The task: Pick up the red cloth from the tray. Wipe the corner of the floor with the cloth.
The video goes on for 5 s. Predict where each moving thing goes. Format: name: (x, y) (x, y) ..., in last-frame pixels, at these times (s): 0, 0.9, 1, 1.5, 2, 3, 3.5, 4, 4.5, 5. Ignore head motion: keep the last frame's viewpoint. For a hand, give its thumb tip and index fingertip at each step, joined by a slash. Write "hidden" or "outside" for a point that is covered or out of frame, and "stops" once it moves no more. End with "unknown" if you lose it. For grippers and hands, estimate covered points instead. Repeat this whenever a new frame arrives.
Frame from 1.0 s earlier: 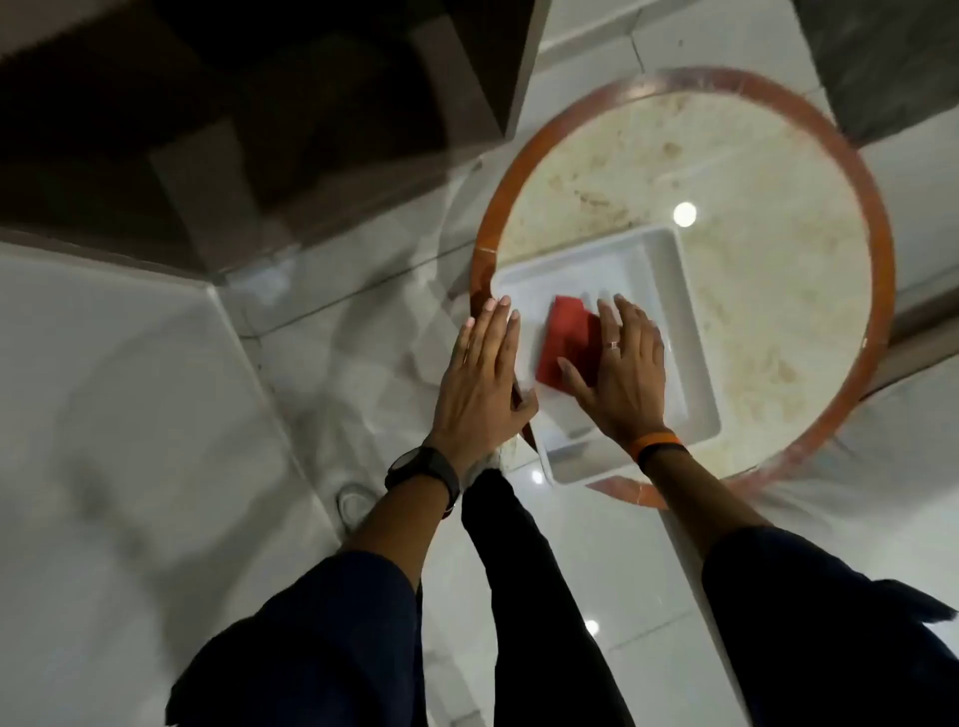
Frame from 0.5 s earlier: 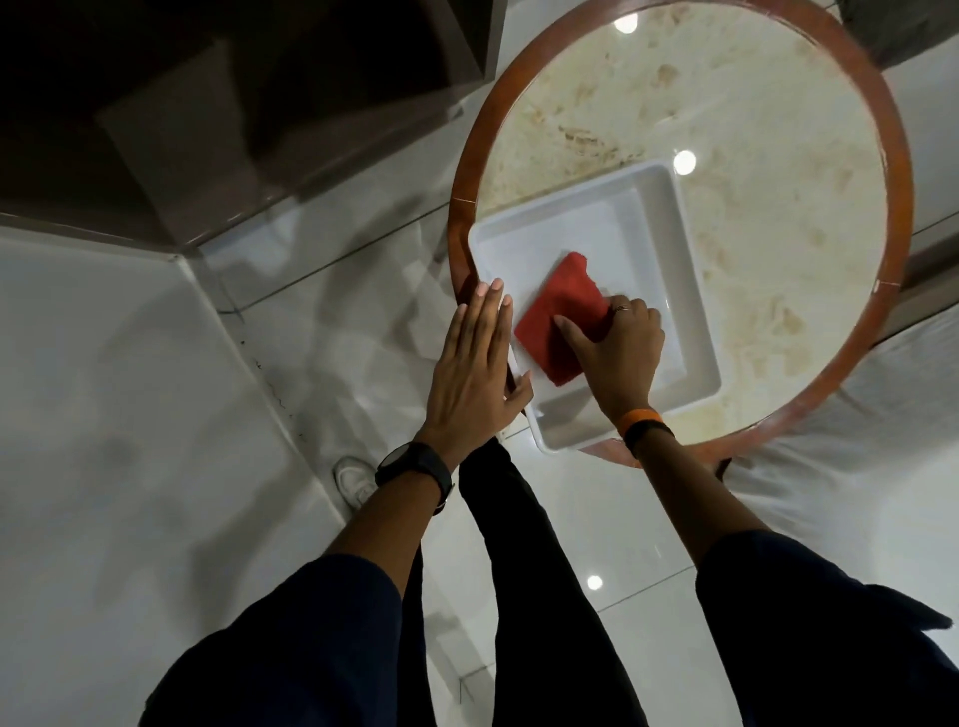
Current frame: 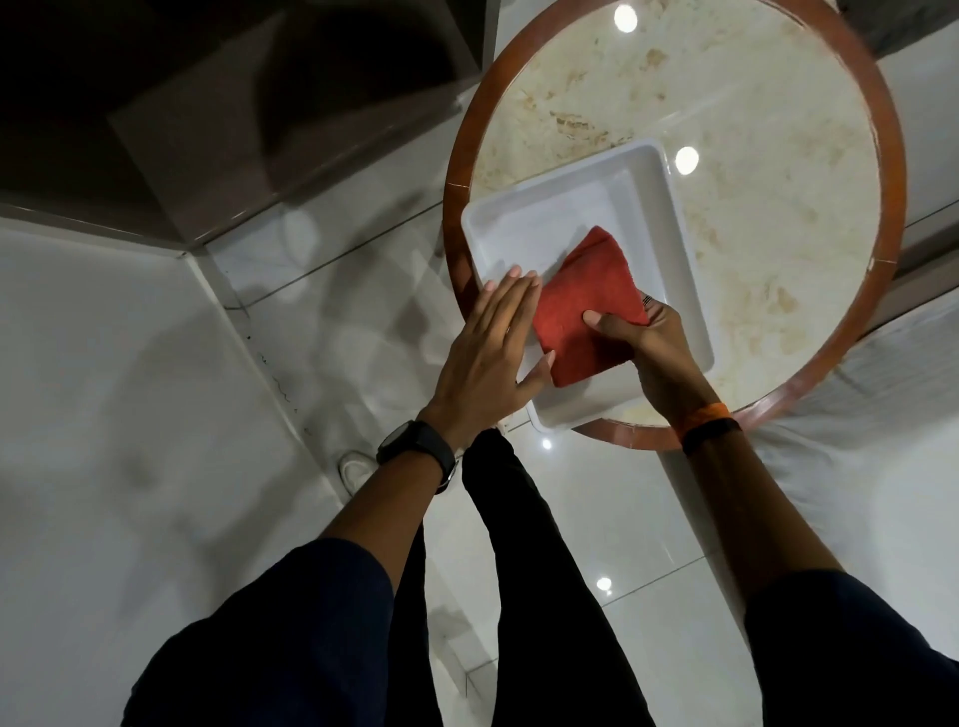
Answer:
red cloth: (590, 306) (581, 308) (586, 297) (440, 318) (308, 388) (253, 337) (268, 367) (274, 380) (297, 404) (316, 411)
left hand: (551, 344)/(528, 279) (552, 299)/(536, 261) (554, 298)/(541, 253) (371, 345)/(319, 290) (261, 426)/(226, 380) (255, 399)/(229, 358) (257, 413)/(236, 372) (258, 414)/(238, 372) (266, 426)/(243, 384) (284, 424)/(249, 375)
right hand: (586, 320)/(588, 304) (580, 309)/(625, 268) (577, 301)/(611, 273) (413, 328)/(425, 311) (305, 390)/(312, 386) (243, 348)/(251, 337) (259, 383)/(263, 378) (268, 386)/(273, 382) (294, 422)/(301, 408) (321, 411)/(319, 403)

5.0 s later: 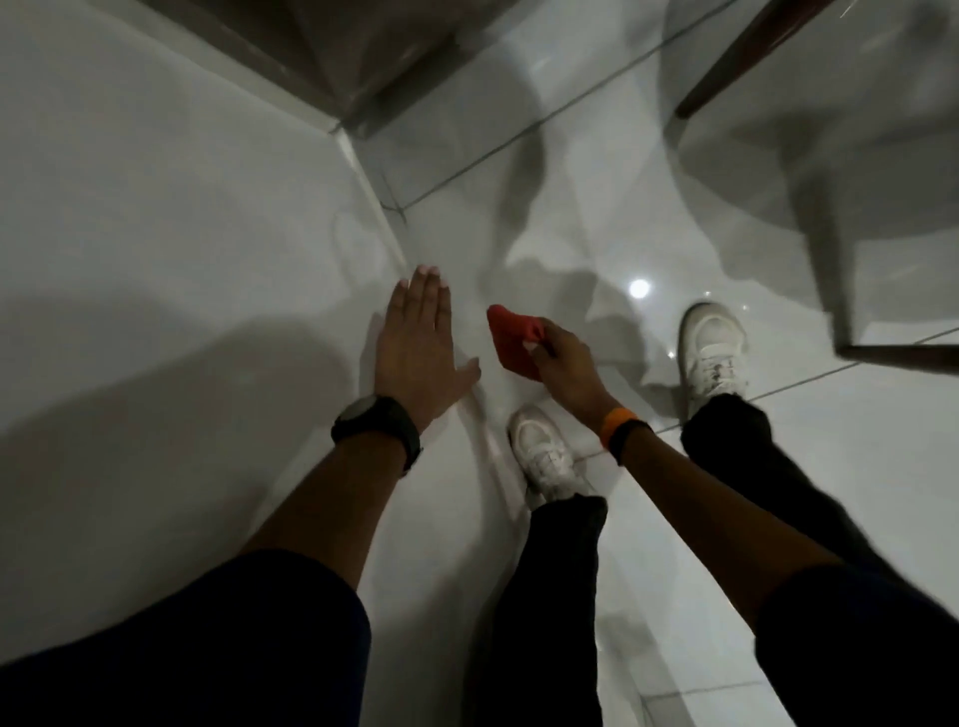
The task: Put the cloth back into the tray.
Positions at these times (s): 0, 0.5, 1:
red cloth: (517, 340) hidden outside
left hand: (478, 353)/(433, 275) outside outside

